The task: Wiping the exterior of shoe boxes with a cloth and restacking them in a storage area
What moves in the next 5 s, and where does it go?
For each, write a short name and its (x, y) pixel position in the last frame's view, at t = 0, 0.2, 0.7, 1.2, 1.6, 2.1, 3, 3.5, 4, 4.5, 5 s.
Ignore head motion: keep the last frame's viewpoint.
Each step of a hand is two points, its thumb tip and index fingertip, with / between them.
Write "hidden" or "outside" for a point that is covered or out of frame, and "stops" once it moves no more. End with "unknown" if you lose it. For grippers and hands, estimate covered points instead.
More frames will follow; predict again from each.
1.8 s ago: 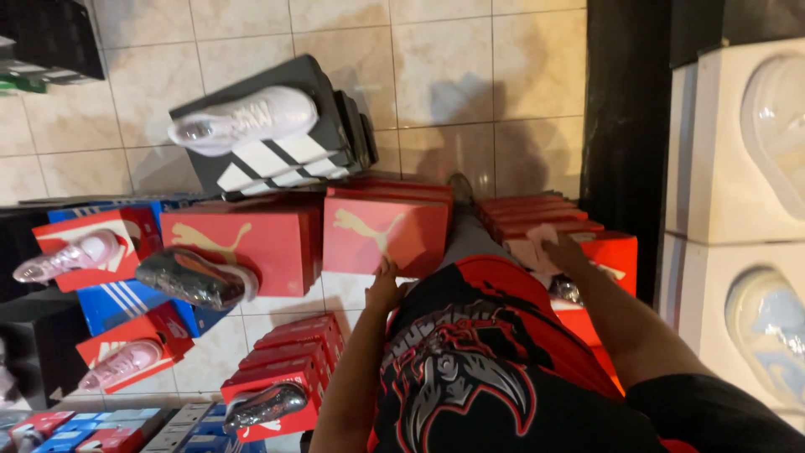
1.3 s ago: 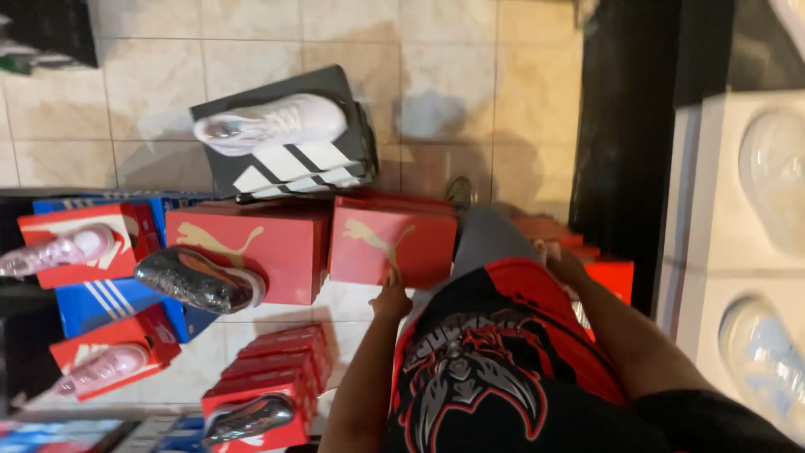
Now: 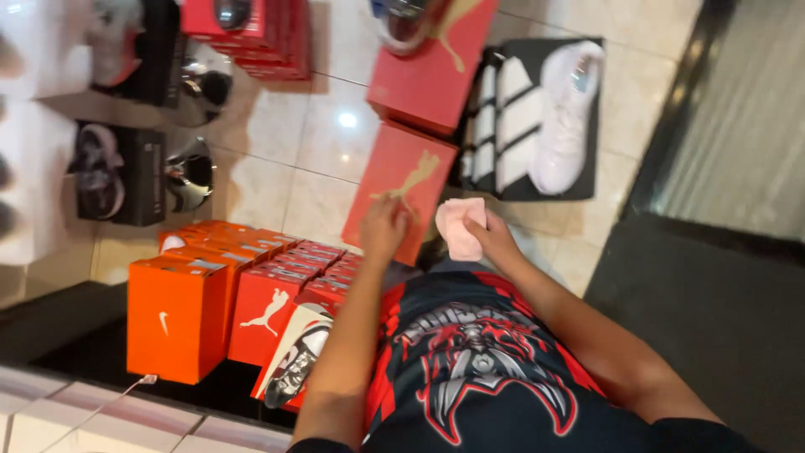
pink cloth: (460, 226) (421, 191) (379, 194) (352, 204) (365, 169) (389, 195) (401, 212) (424, 187) (423, 284) (369, 273) (351, 228)
red shoe box with gold Puma logo: (400, 191) (400, 191) (400, 191) (398, 190) (395, 198) (393, 192) (388, 201) (382, 205) (374, 213) (383, 210) (385, 201)
left hand: (401, 214)/(395, 198) (387, 218)/(362, 205) (366, 229)/(348, 242) (368, 231)/(351, 241) (363, 234)/(350, 243) (359, 238)/(351, 241) (357, 244)/(346, 244) (353, 248)/(342, 249) (380, 269)/(356, 268) (365, 273)/(350, 273) (345, 206)/(352, 207)
right hand: (463, 224)/(465, 216) (425, 195)/(427, 181) (380, 219)/(368, 191) (347, 215)/(352, 202) (360, 177)/(372, 164) (399, 205)/(392, 199) (412, 243)/(391, 218) (420, 197)/(436, 177) (440, 279)/(434, 275) (398, 229)/(380, 188) (396, 231)/(382, 186)

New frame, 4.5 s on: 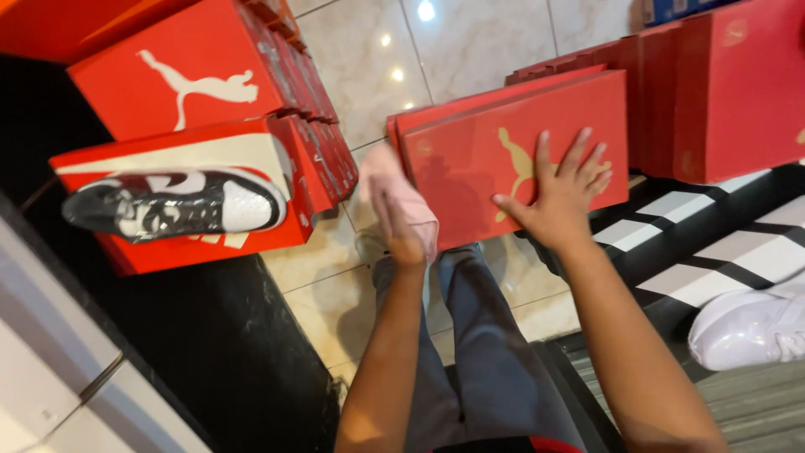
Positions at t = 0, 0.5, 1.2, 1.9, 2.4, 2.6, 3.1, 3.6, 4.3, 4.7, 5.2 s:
pink cloth: (400, 201) (433, 125) (548, 103) (612, 116) (589, 192) (540, 290) (427, 296) (417, 266) (413, 271) (416, 266) (469, 291)
red shoe box with gold Puma logo: (516, 161) (524, 153) (521, 149) (515, 151) (479, 226) (442, 318) (374, 327) (377, 281) stops
left hand: (396, 197)/(376, 175) (464, 92)/(459, 104) (532, 105)/(532, 76) (443, 172)/(408, 150) (387, 256)/(362, 229) (359, 349)/(349, 321) (323, 351)/(324, 343) (342, 299)/(332, 292) (356, 291)/(336, 295) (351, 297)/(334, 298) (401, 290)/(398, 284)
right hand: (498, 200)/(543, 133) (488, 196)/(537, 131) (502, 196)/(536, 137) (564, 143)/(615, 98) (551, 206)/(603, 159) (531, 311)/(546, 266) (415, 301)/(430, 270) (410, 265)/(415, 248) (405, 271)/(414, 258) (408, 270)/(416, 255) (472, 289)/(466, 275)

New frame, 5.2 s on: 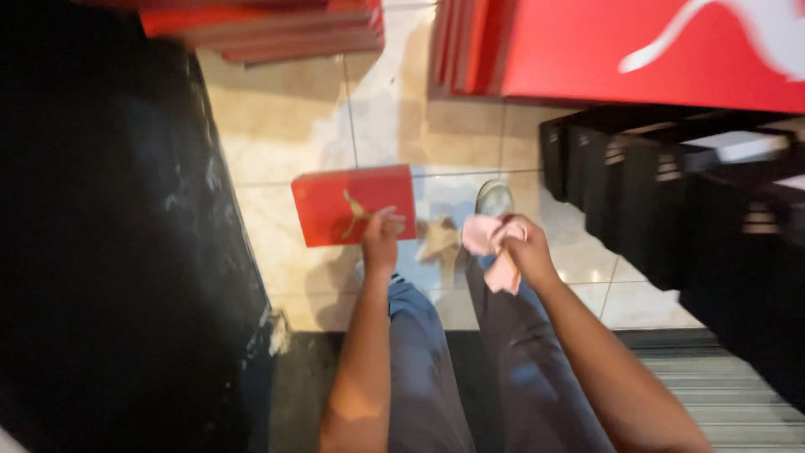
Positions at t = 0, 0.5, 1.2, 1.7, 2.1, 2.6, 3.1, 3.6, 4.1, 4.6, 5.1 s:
pink cloth: (494, 245) outside outside outside outside outside outside outside outside outside outside
red shoe box with white Puma logo: (667, 50) outside (640, 39) (642, 42) (631, 48) (646, 40) (627, 40) (633, 32) (635, 27) (569, 56) (612, 1)
left hand: (394, 221)/(392, 212) outside (533, 6)/outside outside (527, 20)/(485, 16) outside outside outside outside outside outside
right hand: (500, 243)/(497, 223) (617, 37)/outside outside outside outside outside outside outside outside outside outside

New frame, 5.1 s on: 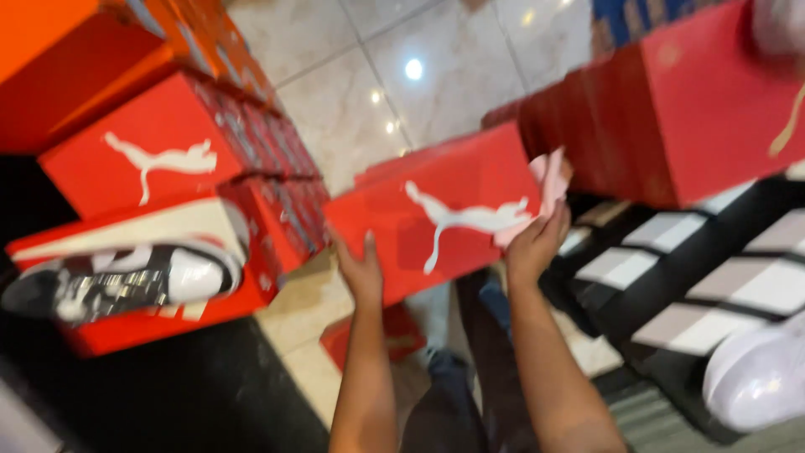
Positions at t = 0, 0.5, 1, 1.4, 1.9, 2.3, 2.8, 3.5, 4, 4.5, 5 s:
pink cloth: (541, 191) (414, 300) (433, 341) (349, 251) (383, 315) (320, 373) (492, 367) (417, 380) (413, 340) (426, 326) (446, 287)
red shoe box with white Puma logo: (438, 214) (436, 216) (432, 216) (430, 211) (434, 209) (430, 257) (467, 287) (458, 268) (449, 269) (449, 263) (452, 259)
left hand: (372, 232)/(328, 219) (367, 237)/(318, 224) (421, 343)/(405, 303) (341, 252)/(342, 248) (381, 312)/(375, 303) (315, 386)/(330, 385) (481, 410)/(491, 395) (388, 390)/(374, 353) (387, 394)/(371, 356) (384, 393)/(371, 350) (385, 389)/(378, 355)
right hand: (545, 218)/(559, 186) (434, 279)/(427, 275) (414, 311)/(398, 306) (429, 191)/(418, 153) (430, 192)/(418, 152) (468, 341)/(478, 297) (503, 411)/(482, 361) (450, 401)/(436, 388) (442, 354)/(412, 341) (453, 345)/(423, 326) (462, 300)/(438, 293)

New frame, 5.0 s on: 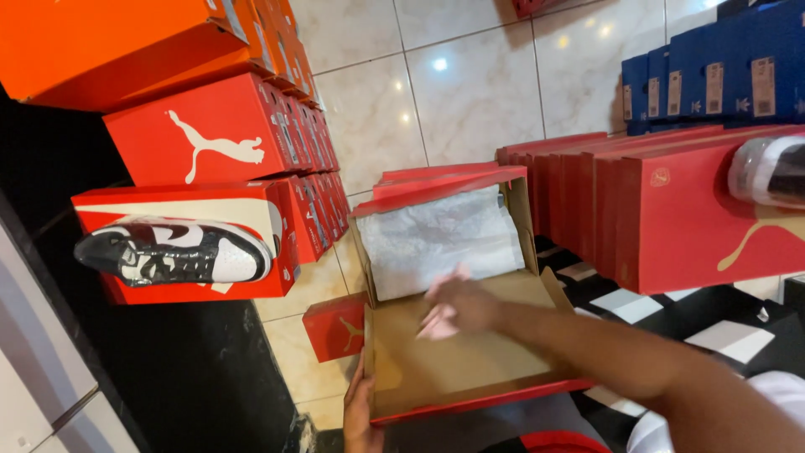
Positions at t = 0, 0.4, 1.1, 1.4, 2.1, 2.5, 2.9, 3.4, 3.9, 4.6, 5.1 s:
pink cloth: (441, 308) (502, 326) (511, 202) (507, 216) outside outside (470, 437) (386, 331) (361, 273) (361, 277) (442, 296)
red shoe box with white Puma logo: (453, 287) (455, 283) (443, 233) (445, 235) (340, 432) (333, 431) (398, 412) (331, 329) (316, 273) (308, 268) (327, 265)
left hand: (374, 383)/(371, 352) (375, 380)/(371, 351) (370, 250)/(362, 249) (375, 245)/(359, 256) (239, 425)/(263, 408) (231, 449)/(251, 431) (323, 430)/(324, 417) (279, 350)/(271, 352) (274, 289)/(271, 289) (284, 291)/(263, 300) (367, 300)/(361, 290)
right hand: (453, 322)/(433, 312) (516, 338)/(499, 339) (514, 212)/(525, 196) (504, 208)/(528, 209) outside outside (474, 445)/(484, 396) (383, 332)/(402, 300) (360, 273)/(370, 251) (362, 278)/(372, 260) (439, 298)/(475, 275)

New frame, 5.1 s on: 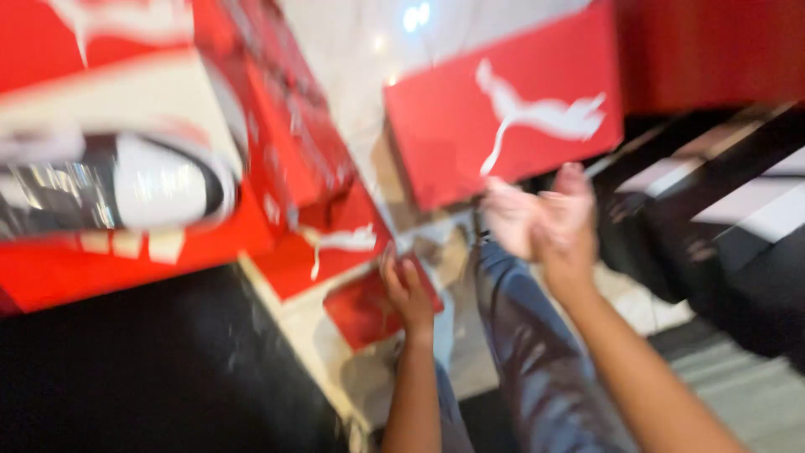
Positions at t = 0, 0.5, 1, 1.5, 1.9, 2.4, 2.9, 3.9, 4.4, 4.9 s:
pink cloth: (531, 214) (477, 90) (358, 118) (507, 39) (491, 48) (579, 88) (436, 161) (563, 133) (428, 219) (365, 196)
red shoe box with white Puma logo: (506, 111) (490, 130) (503, 142) (498, 146) (466, 155) (459, 149) (468, 128) (474, 104) stops
left hand: (408, 255)/(396, 245) (404, 149)/(389, 137) (423, 135)/(387, 150) (418, 132)/(389, 146) (393, 156)/(366, 165) (388, 141)/(359, 151) (374, 147)/(361, 139) (387, 134)/(370, 130) (395, 161)/(375, 149) (378, 190)/(378, 201)
right hand: (527, 218)/(581, 167) (473, 111)/(487, 65) (376, 91)/(398, 98) (517, 32)/(523, 31) (510, 47)/(512, 38) (586, 105)/(582, 110) (442, 193)/(426, 167) (560, 133)/(552, 136) (434, 230)/(436, 231) (499, 113)/(556, 37)

